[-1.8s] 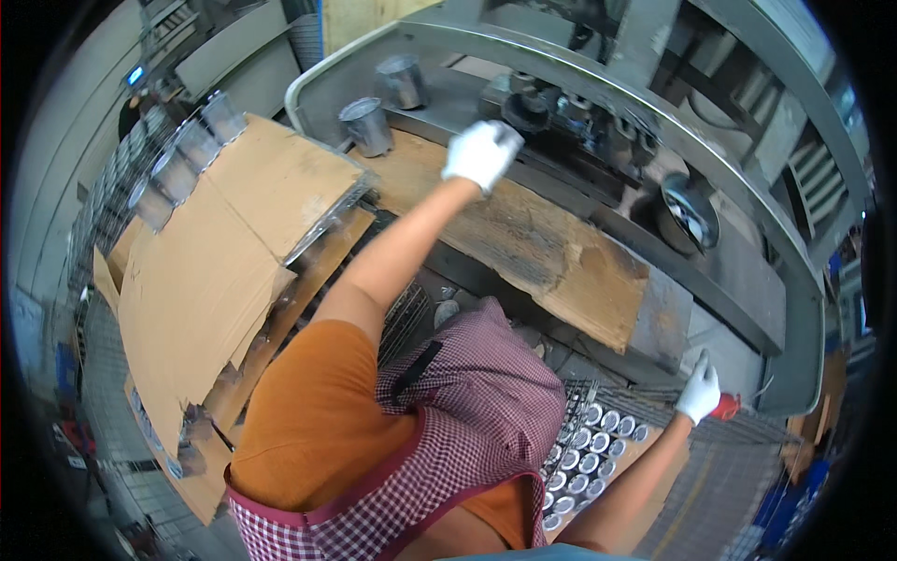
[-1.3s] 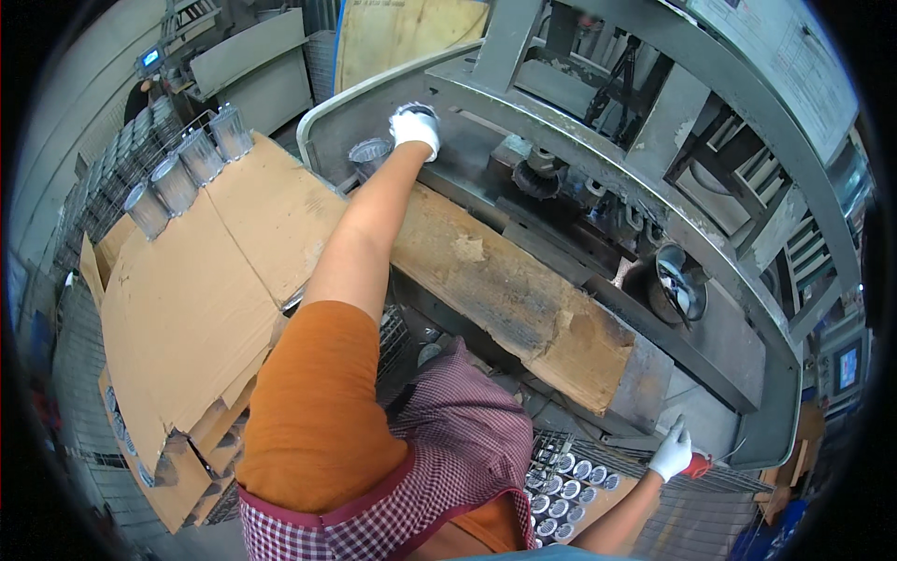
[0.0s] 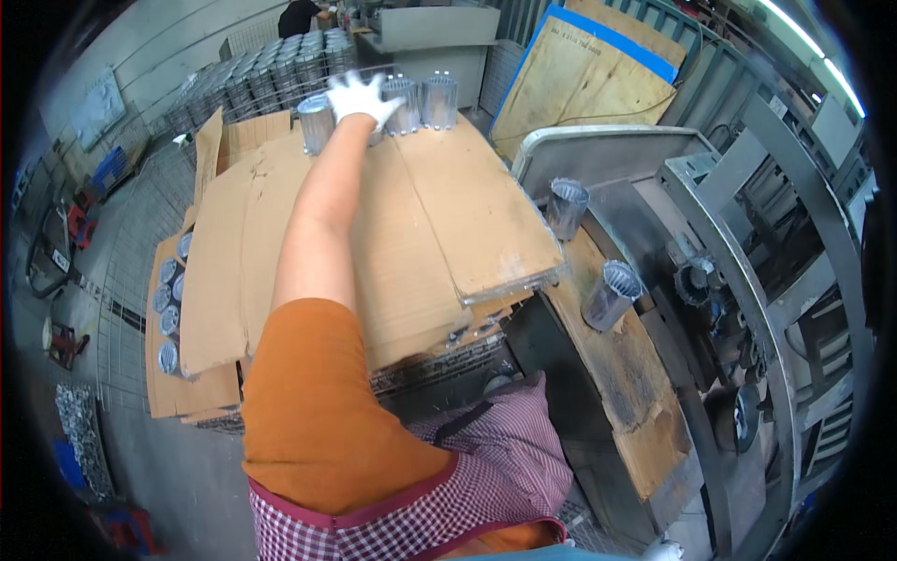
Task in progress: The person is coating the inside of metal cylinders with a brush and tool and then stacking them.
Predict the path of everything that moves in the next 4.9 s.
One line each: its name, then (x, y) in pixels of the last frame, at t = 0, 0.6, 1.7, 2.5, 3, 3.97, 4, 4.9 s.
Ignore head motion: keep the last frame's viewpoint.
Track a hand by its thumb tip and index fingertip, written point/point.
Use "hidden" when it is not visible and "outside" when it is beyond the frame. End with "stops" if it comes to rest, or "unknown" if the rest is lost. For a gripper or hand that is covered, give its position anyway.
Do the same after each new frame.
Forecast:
ribbed metal cylinder: (439, 102) (439, 102) (439, 102) (439, 102) (439, 102) (449, 105) (451, 107) (436, 170)
left hand: (405, 100)/(381, 73) (384, 127)/(358, 95) (425, 102)/(408, 84) (426, 111)/(420, 86) (430, 106)/(421, 78) (465, 97)/(443, 70) (467, 97)/(445, 71) (479, 132)/(456, 115)
right hand: (667, 531)/(669, 546) (669, 533)/(669, 549) (664, 540)/(663, 553) (663, 541)/(661, 551) (665, 545)/(663, 554) (660, 552)/(662, 556) (661, 552)/(663, 556) (659, 540)/(659, 549)

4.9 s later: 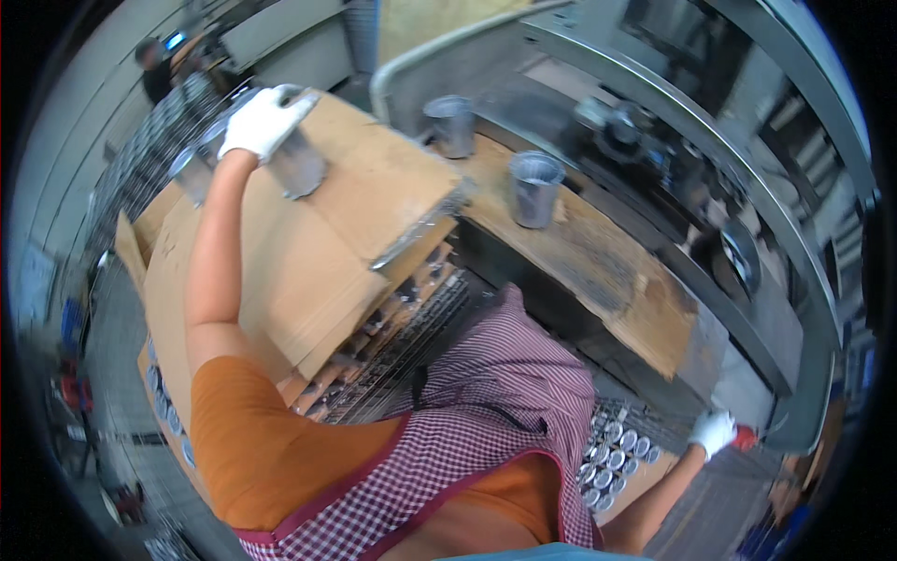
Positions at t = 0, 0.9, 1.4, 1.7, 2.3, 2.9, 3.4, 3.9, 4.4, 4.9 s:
ribbed metal cylinder: (621, 133) (621, 133) (620, 126) (607, 118) (673, 155) stops
ribbed metal cylinder: hidden (696, 189) (699, 178) (673, 241) (648, 268) stops
left hand: (314, 102)/(293, 98) (612, 275)/(601, 252) (640, 159)/(616, 149) (627, 141)/(616, 138) (667, 164)/(664, 145) (541, 138)/(527, 134) (572, 196)/(559, 195) (555, 190)/(548, 184) (561, 202)/(557, 196) (563, 212)/(557, 207)
right hand: (712, 409)/(715, 417) (717, 390)/(724, 390) (694, 170)/(702, 168) (665, 247)/(669, 242) (647, 189)/(662, 199) (644, 186)/(661, 195) (647, 182)/(676, 170) (645, 173)/(678, 162) stops

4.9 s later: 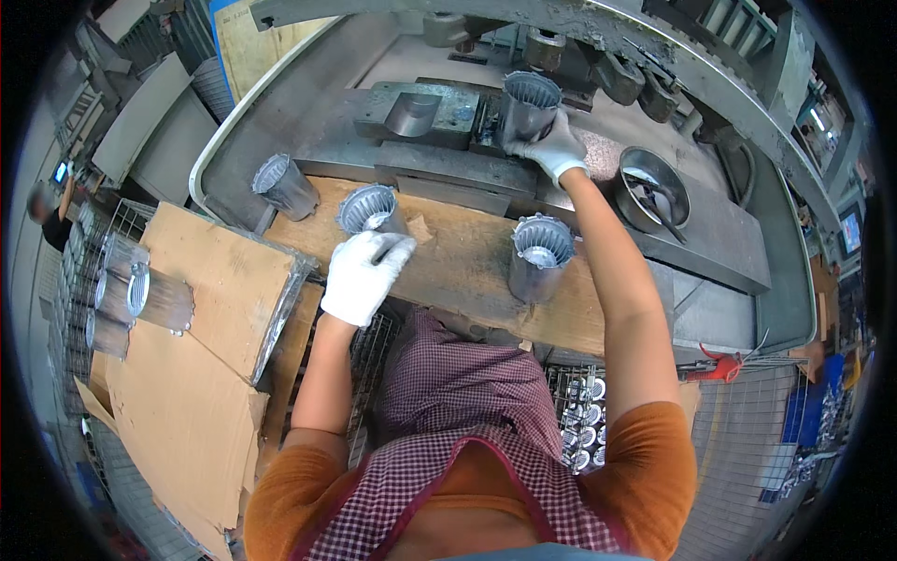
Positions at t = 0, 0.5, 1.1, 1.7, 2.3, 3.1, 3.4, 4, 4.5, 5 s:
ribbed metal cylinder: (374, 222) (384, 232) (383, 147) (411, 98) (411, 100) (412, 100) (408, 113) stops
ribbed metal cylinder: (540, 258) (540, 258) (540, 258) (540, 258) (540, 258) (540, 258) (540, 258) (576, 279) (558, 269) (551, 274)
red air blow gun: (722, 367) (722, 367) (722, 367) (722, 367) (722, 367) (722, 367) (732, 356) (657, 343) (587, 327) (587, 322)
left hand: (407, 249)/(402, 243) (413, 190)/(383, 202) (362, 132)/(373, 133) (438, 113)/(417, 115) (445, 129)/(419, 127) (443, 132)/(416, 132) (457, 180)/(417, 150) (569, 298)/(600, 268) (557, 293)/(573, 256) (554, 297)/(567, 264)
right hand: (511, 149)/(551, 112) (522, 161)/(567, 139) (704, 312)/(712, 307) (699, 311)/(696, 323) (496, 152)/(510, 153) (642, 271)/(655, 254) (727, 326)/(758, 342) (646, 352)/(650, 347) (576, 339)/(580, 332) (573, 339)/(584, 331)

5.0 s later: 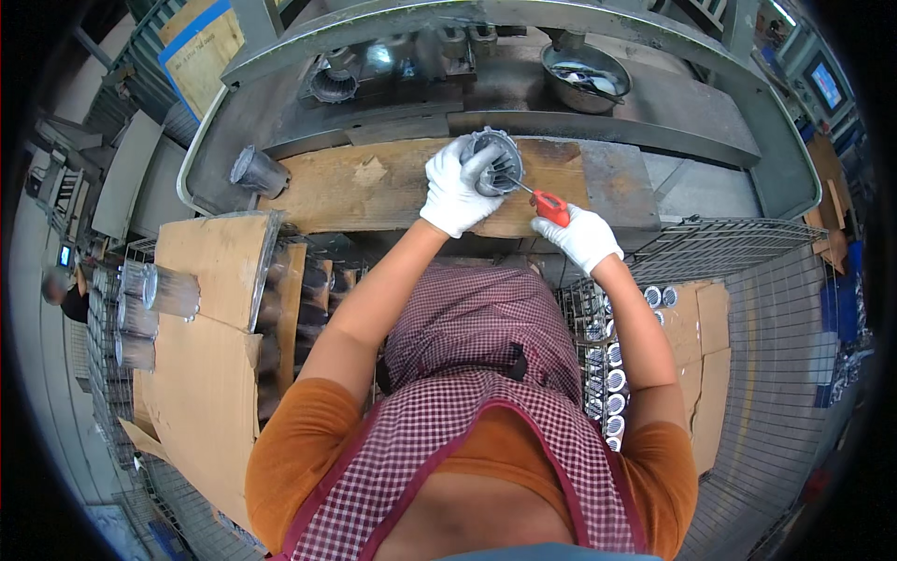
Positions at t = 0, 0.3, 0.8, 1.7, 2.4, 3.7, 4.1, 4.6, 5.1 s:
ribbed metal cylinder: (489, 164) (477, 165) (442, 166) (442, 166) (442, 166) (442, 166) (442, 166) (442, 166) (462, 163)
red air blow gun: (551, 208) (533, 207) (755, 202) (728, 228) stops
dark-handled brush: (598, 90) (598, 90) (598, 90) hidden hidden (413, 26) (462, 4) (598, 62) (598, 86)
left hand: (507, 190)/(498, 148) (497, 189)/(477, 152) (379, 155)/(350, 137) (394, 162)/(373, 149) (391, 174)/(380, 169) (405, 173)/(399, 171) (405, 172)/(399, 172) (391, 164)/(387, 153) (467, 206)/(449, 181)
right hand: (536, 223)/(553, 219) (521, 224)/(539, 217) (733, 187)/(750, 201) (681, 175)/(675, 190) (680, 182)/(679, 193) (413, 36)/(433, 33) (453, 11)/(470, 11) (616, 50)/(628, 54) (604, 110)/(620, 94)

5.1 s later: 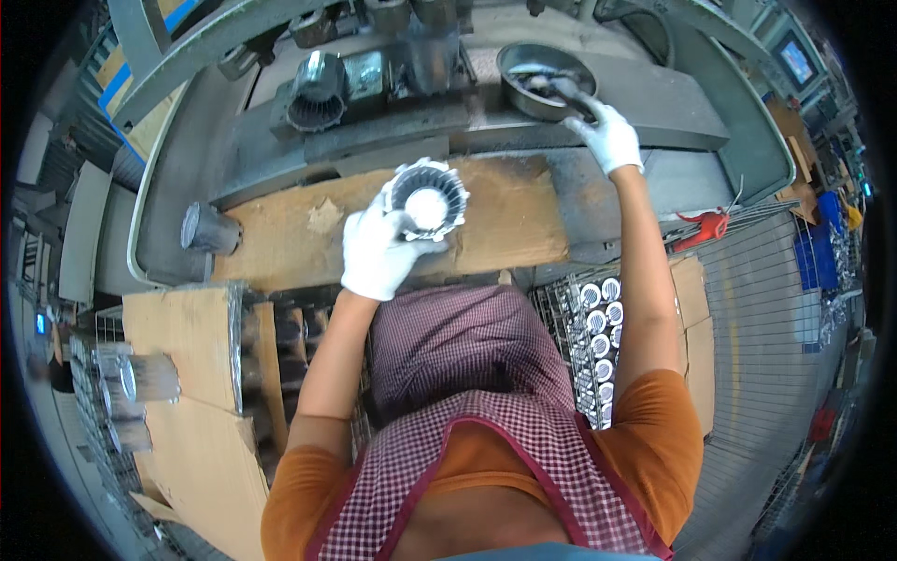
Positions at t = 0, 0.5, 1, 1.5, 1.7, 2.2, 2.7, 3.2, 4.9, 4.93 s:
ribbed metal cylinder: (149, 377) (149, 377) (149, 377) (149, 377) (149, 377) (149, 377) (149, 377) (149, 377) (204, 243) (213, 238)
ribbed metal cylinder: (425, 203) (637, 256) (665, 322) (660, 309) (655, 306) (642, 301) (662, 270) hidden hidden hidden
left hand: (436, 248)/(413, 223) (630, 305)/(642, 260) (657, 242)/(645, 222) (582, 220)/(586, 195) (560, 216)/(560, 189) (566, 219)/(556, 185) (652, 246)/(638, 230) (620, 243)/(612, 231) (173, 190)/(178, 216) (189, 172)/(194, 199)
right hand: (572, 119)/(587, 98) (692, 274)/(641, 224) (676, 331)/(667, 328) (653, 306)/(670, 312) (647, 305)/(662, 306) (635, 296)/(654, 301) (632, 287)/(636, 292) (648, 189)/(653, 189) (661, 173)/(669, 175) (661, 173)/(668, 176)

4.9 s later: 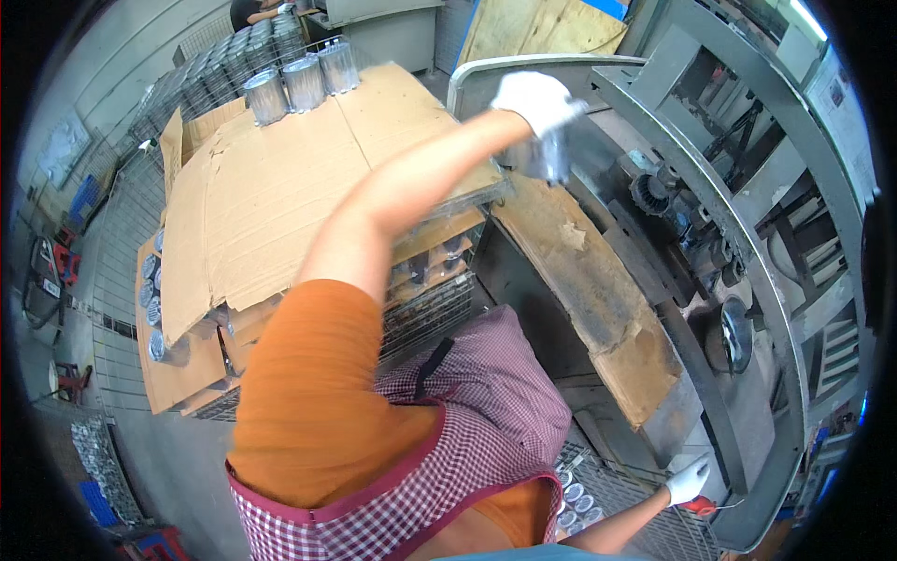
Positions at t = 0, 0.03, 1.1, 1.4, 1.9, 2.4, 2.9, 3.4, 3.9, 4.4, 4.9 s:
ribbed metal cylinder: (548, 149) (551, 156) (538, 185) stops
red air blow gun: (699, 505) (699, 505) hidden hidden (610, 506) (593, 491) (591, 493) (592, 501) (674, 505) (667, 533) (719, 515)
left hand: (580, 109)/(547, 114) (594, 119)/(562, 124) (597, 253)/(595, 242) (593, 254)/(585, 251) (588, 253)/(577, 253) (584, 250)/(578, 242) (584, 249)/(578, 242) (584, 249)/(578, 242) (583, 245)/(574, 233) (581, 243)/(569, 231) (584, 248)/(579, 241)
right hand: (708, 455)/(706, 464) (708, 455)/(706, 464) (700, 461)/(708, 469) (700, 457)/(714, 461) (631, 464)/(623, 459) (582, 504)/(570, 484) (589, 519)/(572, 491) (588, 513)/(577, 490) (689, 502)/(658, 492) (665, 515)/(648, 514) (721, 495)/(717, 510)

